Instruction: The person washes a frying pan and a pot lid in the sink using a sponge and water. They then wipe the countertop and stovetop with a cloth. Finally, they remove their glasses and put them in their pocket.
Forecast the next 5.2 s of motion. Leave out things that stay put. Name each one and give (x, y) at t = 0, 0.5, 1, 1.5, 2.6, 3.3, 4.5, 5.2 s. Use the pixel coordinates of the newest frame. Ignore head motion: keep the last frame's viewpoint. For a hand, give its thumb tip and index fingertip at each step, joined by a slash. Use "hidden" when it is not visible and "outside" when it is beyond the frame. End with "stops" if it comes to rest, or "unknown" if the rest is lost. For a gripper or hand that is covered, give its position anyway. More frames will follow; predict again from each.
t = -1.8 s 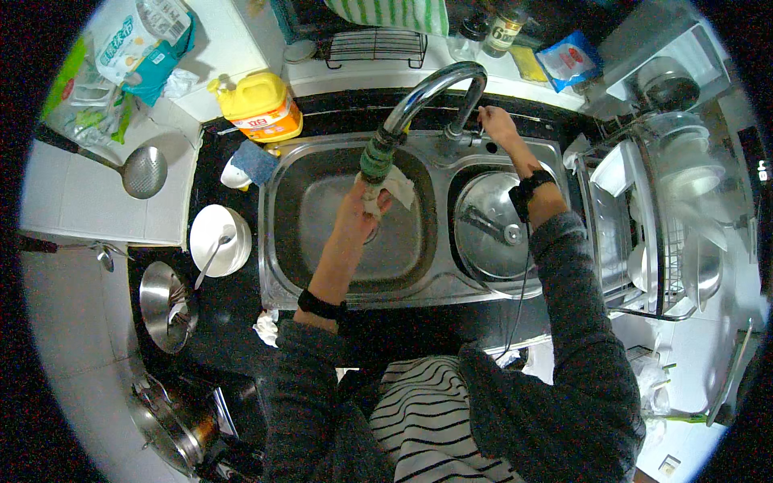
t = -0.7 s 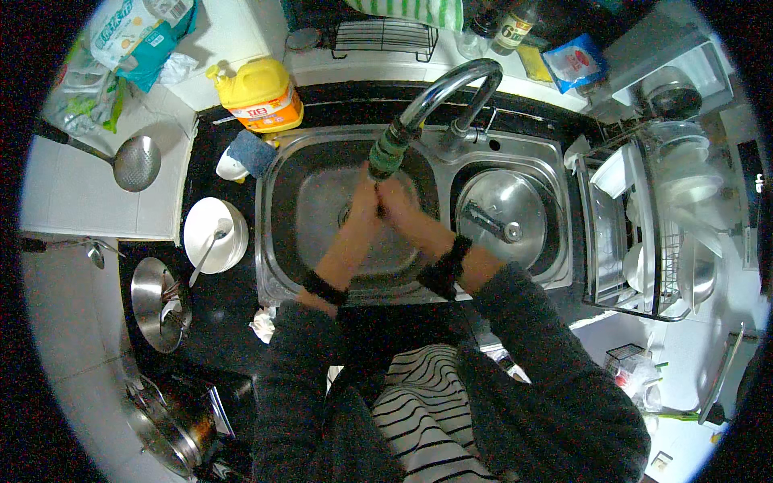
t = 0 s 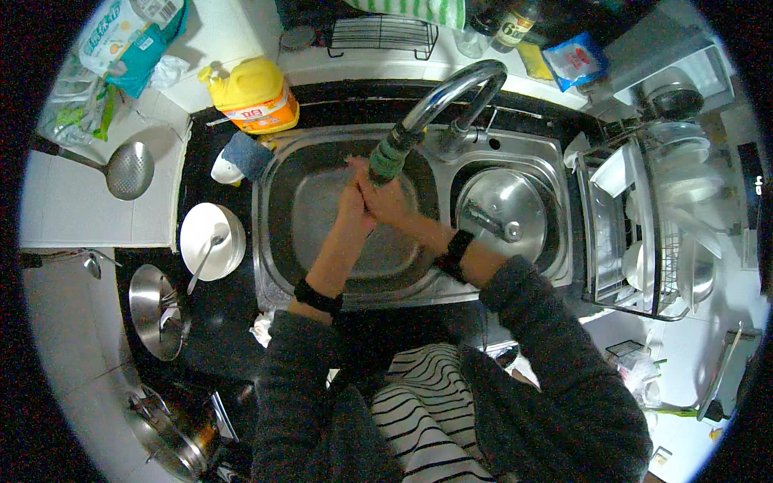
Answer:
thin off-white wiping cloth: hidden hidden (368, 194) (366, 209) (369, 209) (389, 203) hidden hidden
left hand: (356, 170)/(371, 164) (365, 167)/(382, 165) (347, 192)/(352, 189) (347, 206)/(349, 201) (356, 201)/(360, 196) (359, 171)/(377, 168) (369, 167)/(385, 163) (365, 166)/(377, 165)
right hand: (348, 188)/(351, 166) (367, 201)/(363, 178) (385, 190)/(390, 190) (378, 192)/(371, 191) (375, 182)/(377, 185) (385, 181)/(383, 180) (381, 162)/(378, 160) (369, 173)/(364, 174)

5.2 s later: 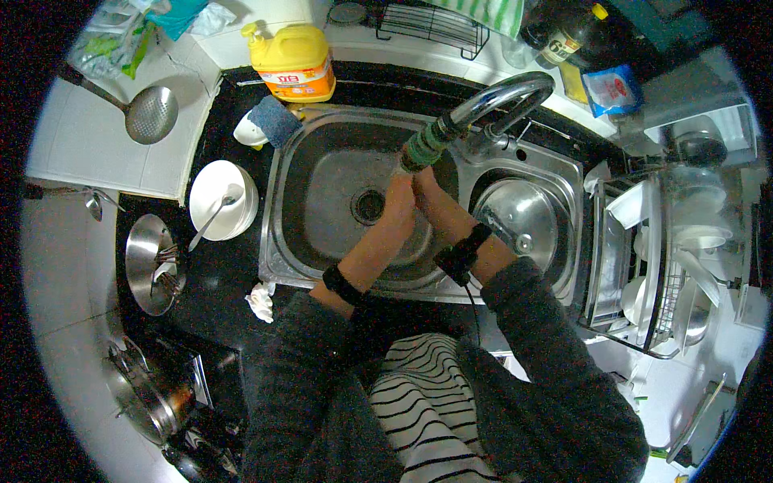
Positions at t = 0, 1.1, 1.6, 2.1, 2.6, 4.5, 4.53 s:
thin off-white wiping cloth: hidden (369, 234) (236, 322) (214, 320) (261, 284) (279, 300) (283, 299)
crumpled white cloth: (261, 301) (261, 301) (261, 301) (262, 301) (327, 300) (251, 281) (249, 282)
left hand: (394, 153)/(404, 154) (363, 219)/(375, 211) (196, 317)/(187, 309) (241, 307)/(216, 301) (281, 300)/(261, 277) (316, 321)/(303, 299) (319, 324)/(306, 301)
right hand: (395, 160)/(389, 161) (526, 117)/(527, 107) (506, 185)/(497, 173) (282, 308)/(264, 294) (335, 309)/(317, 300) (267, 321)/(243, 296) (273, 331)/(246, 306)

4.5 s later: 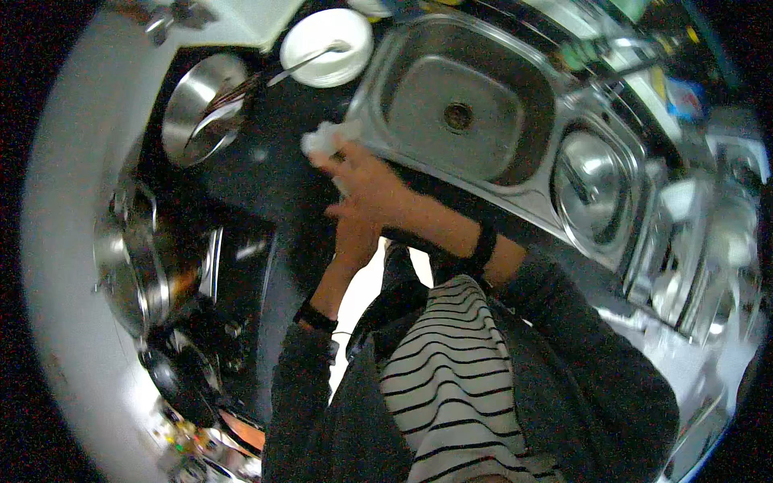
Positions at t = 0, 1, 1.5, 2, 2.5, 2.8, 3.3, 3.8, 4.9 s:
thin off-white wiping cloth: (347, 179) (473, 165) (520, 98) (525, 96) (496, 94) (507, 93) hidden hidden hidden
left hand: (381, 216)/(376, 186) (463, 175)/(459, 166) (501, 74)/(513, 81) (515, 86)/(515, 81) (458, 89)/(456, 92) (492, 69)/(507, 73) (508, 66)/(518, 72) (510, 77)/(520, 83) (450, 87)/(458, 99)
right hand: (342, 200)/(325, 157) (604, 160)/(615, 141) (604, 84)/(607, 92) (588, 96)/(593, 112) (509, 89)/(505, 81) (506, 85)/(503, 83) (519, 78)/(507, 77) (527, 77)/(509, 80) (467, 104)/(468, 102)

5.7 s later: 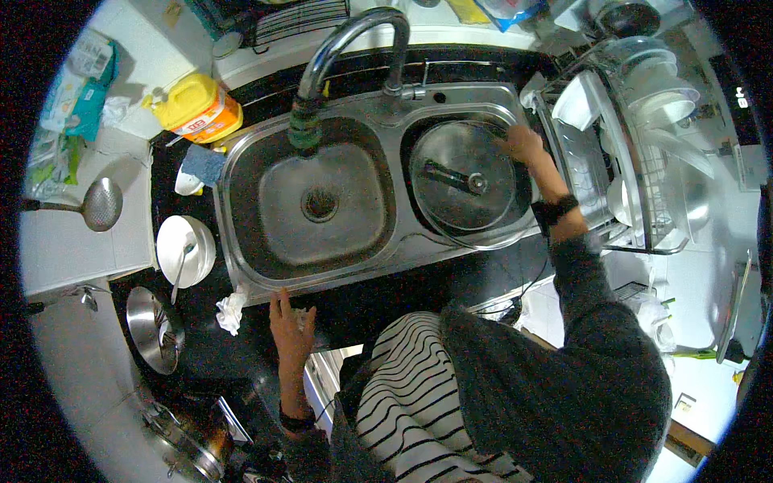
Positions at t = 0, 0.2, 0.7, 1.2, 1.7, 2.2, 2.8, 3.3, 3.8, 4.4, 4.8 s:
glass pot lid with black handle: (471, 182) (471, 182) (468, 182) (475, 185) (444, 184) (337, 190) (320, 196) (311, 197) (332, 189) (331, 197) (291, 190)
left hand: (313, 310)/(285, 286) (353, 291)/(333, 258) (324, 198)/(314, 180) (313, 182)/(325, 171) (401, 233)/(382, 194) (319, 203)/(288, 173) (367, 239)/(351, 192) (383, 195)/(364, 151) (328, 228)/(294, 194) (326, 235)/(320, 216) (262, 187)/(277, 188)
right hand: (492, 142)/(504, 136) (514, 181)/(526, 173) (526, 204)/(537, 202) (532, 203)/(526, 207) (523, 201)/(512, 204) (416, 180)/(410, 187) (397, 171)/(390, 179) (385, 180)/(380, 186) (399, 169)/(394, 174) (349, 137)/(352, 149) (288, 182)/(294, 165)

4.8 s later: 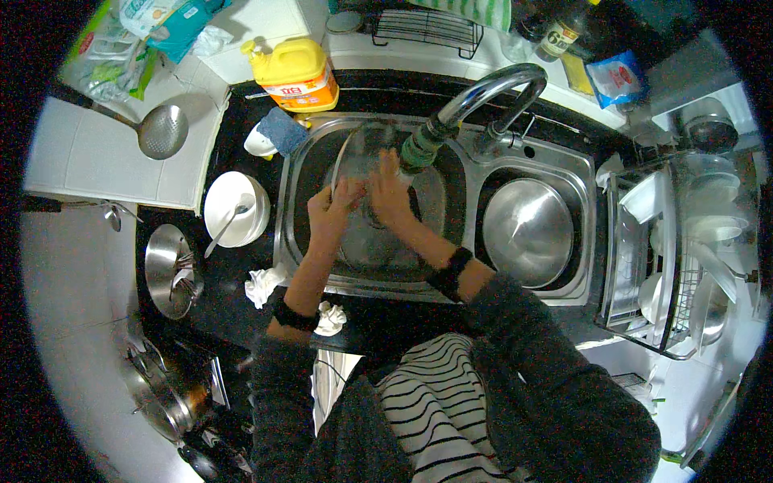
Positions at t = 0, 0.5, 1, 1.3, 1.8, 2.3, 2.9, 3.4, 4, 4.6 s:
glass pot lid with black handle: (372, 193) (358, 201) (365, 220) (381, 228) (404, 209) (403, 198) (415, 199) (400, 204) (385, 204) (326, 207)
left hand: (345, 180)/(358, 186) (324, 200)/(335, 200) (276, 224)/(297, 219) (299, 239)/(312, 234) (371, 224)/(350, 205) (448, 226)/(419, 201) (444, 201)/(413, 175) (409, 156)/(374, 106) (326, 160)/(336, 182) (271, 207)/(290, 217)
right hand: (366, 181)/(376, 167) (337, 191)/(338, 167) (415, 181)/(420, 179) (451, 181)/(432, 194) (475, 190)/(452, 198) (459, 189)/(437, 195) (461, 192)/(448, 194) (476, 190)/(455, 195) (460, 160)/(452, 161) (424, 197)/(422, 178)

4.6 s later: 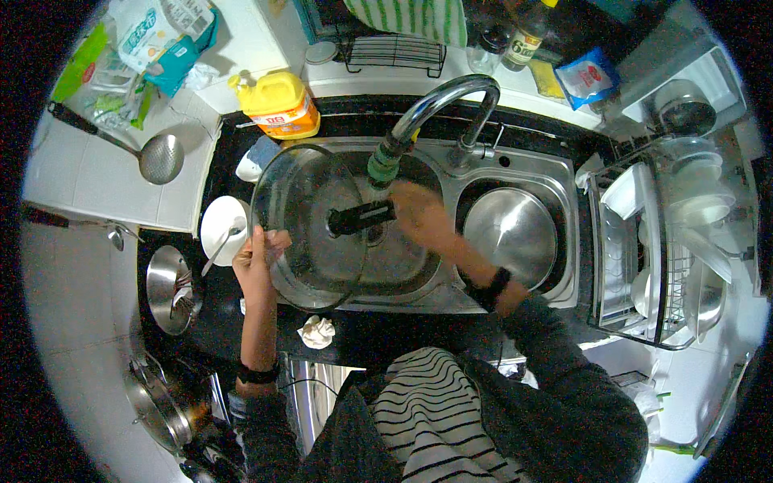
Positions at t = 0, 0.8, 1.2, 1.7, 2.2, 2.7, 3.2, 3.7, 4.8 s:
glass pot lid with black handle: (310, 226) (336, 265) (361, 262) (282, 370) outside (218, 479) outside stops
left hand: (258, 226)/(276, 236) (264, 281)/(289, 282) (267, 327)/(275, 305) outside/(257, 480) outside outside outside outside (326, 327)/(322, 315)
right hand: (402, 213)/(400, 194) (398, 246)/(369, 213) (396, 249)/(376, 233) (296, 379)/(267, 369) outside (205, 474)/(197, 469) outside (359, 384)/(363, 368) (514, 228)/(515, 208)

